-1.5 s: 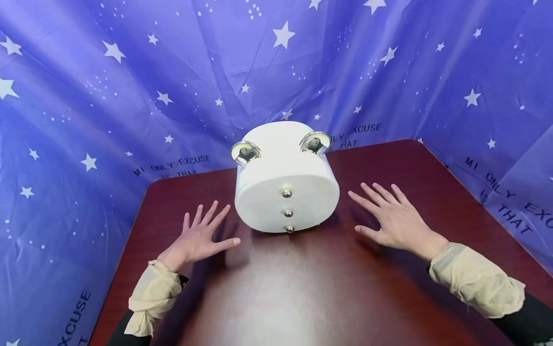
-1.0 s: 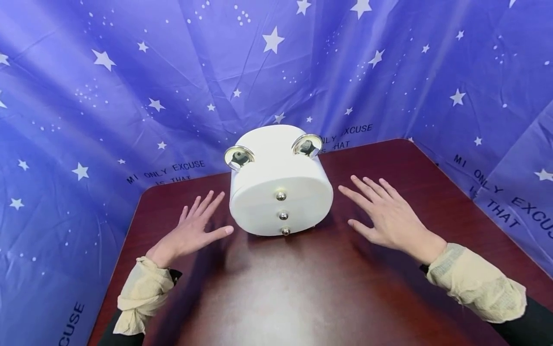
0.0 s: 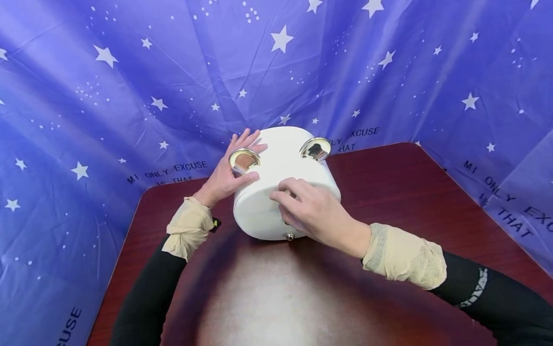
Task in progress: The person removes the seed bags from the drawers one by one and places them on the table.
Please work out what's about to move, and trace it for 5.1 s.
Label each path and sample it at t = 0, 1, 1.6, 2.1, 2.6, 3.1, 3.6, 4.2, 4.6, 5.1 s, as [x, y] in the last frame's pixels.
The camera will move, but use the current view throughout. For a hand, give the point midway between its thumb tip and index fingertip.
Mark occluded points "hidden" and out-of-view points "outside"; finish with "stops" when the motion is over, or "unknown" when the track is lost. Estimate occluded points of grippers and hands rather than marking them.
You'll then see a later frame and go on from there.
white drawer with arched front and gold knob: [283, 199] [292, 232] [294, 247] stops
green seed bag with white printed back: hidden [280, 204] [280, 204] [280, 204] [278, 206] [278, 193] [366, 135] [359, 192] [355, 194] [356, 201]
right hand: [284, 200] [296, 242] [299, 258] [297, 212] [296, 216] [296, 196] [393, 144] [363, 198] [356, 208] [354, 189]

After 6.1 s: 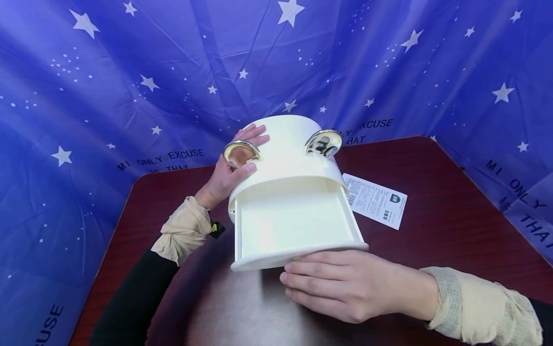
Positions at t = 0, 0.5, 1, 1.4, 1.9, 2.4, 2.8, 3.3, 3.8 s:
white drawer with arched front and gold knob: [299, 257] [293, 221] [289, 195] stops
white drawer with rectangular front and gold knob: hidden hidden hidden [289, 220] [290, 221] [292, 228] [297, 248] [302, 269] [302, 273]
right hand: [308, 296] [300, 249] [291, 224] [295, 238] [299, 225] [302, 234] [308, 256] [313, 280] [307, 268]

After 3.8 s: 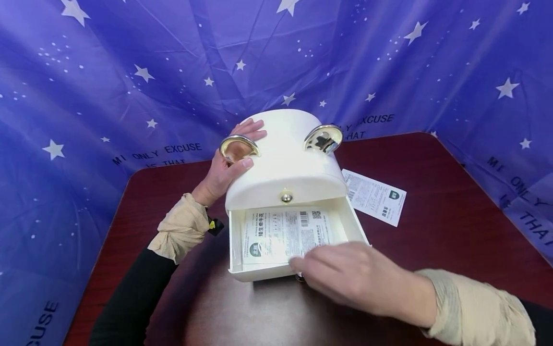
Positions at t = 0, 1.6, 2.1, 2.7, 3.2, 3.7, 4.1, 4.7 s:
white drawer with rectangular front and gold knob: [299, 269] [299, 269] [299, 269] [299, 269] [299, 269] [299, 269] [299, 269] [292, 256]
purple seed bag with white printed back: [288, 235] [287, 235] [362, 162] [387, 148] [371, 190] [372, 205] [378, 204] [378, 204]
right hand: [306, 267] [303, 234] [390, 162] [409, 156] [377, 203] [380, 194] [351, 242] [297, 280]

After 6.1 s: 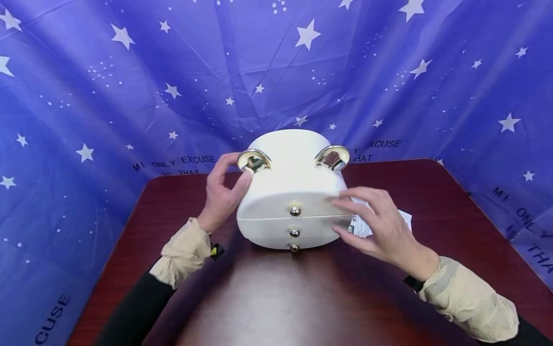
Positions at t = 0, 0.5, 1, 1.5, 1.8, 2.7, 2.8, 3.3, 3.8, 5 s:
white drawer with rounded-base front and gold knob: [294, 246] [294, 246] [295, 242] [294, 243] [297, 257] [304, 296] stops
white seed bag with green leaf wreath and clear window: hidden hidden hidden hidden [314, 249] [314, 249] [314, 249] [310, 260] [316, 270] [218, 195]
left hand: [257, 166] [285, 259] [308, 248] [308, 254] [311, 269] [330, 325] [331, 297] [313, 268] [307, 275] [216, 201]
right hand: [341, 220] [337, 202] [338, 199] stops

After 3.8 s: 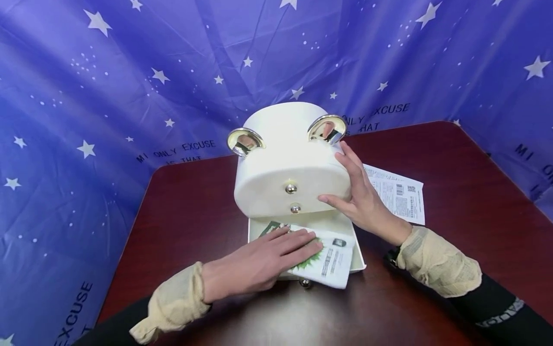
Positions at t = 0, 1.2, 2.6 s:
white drawer with rounded-base front and gold knob: [304, 278] [304, 278] [301, 261]
white seed bag with green leaf wreath and clear window: [307, 253] [214, 181] [210, 208]
left hand: [307, 255] [216, 187] [262, 240]
right hand: [339, 176] [338, 175] [353, 227]

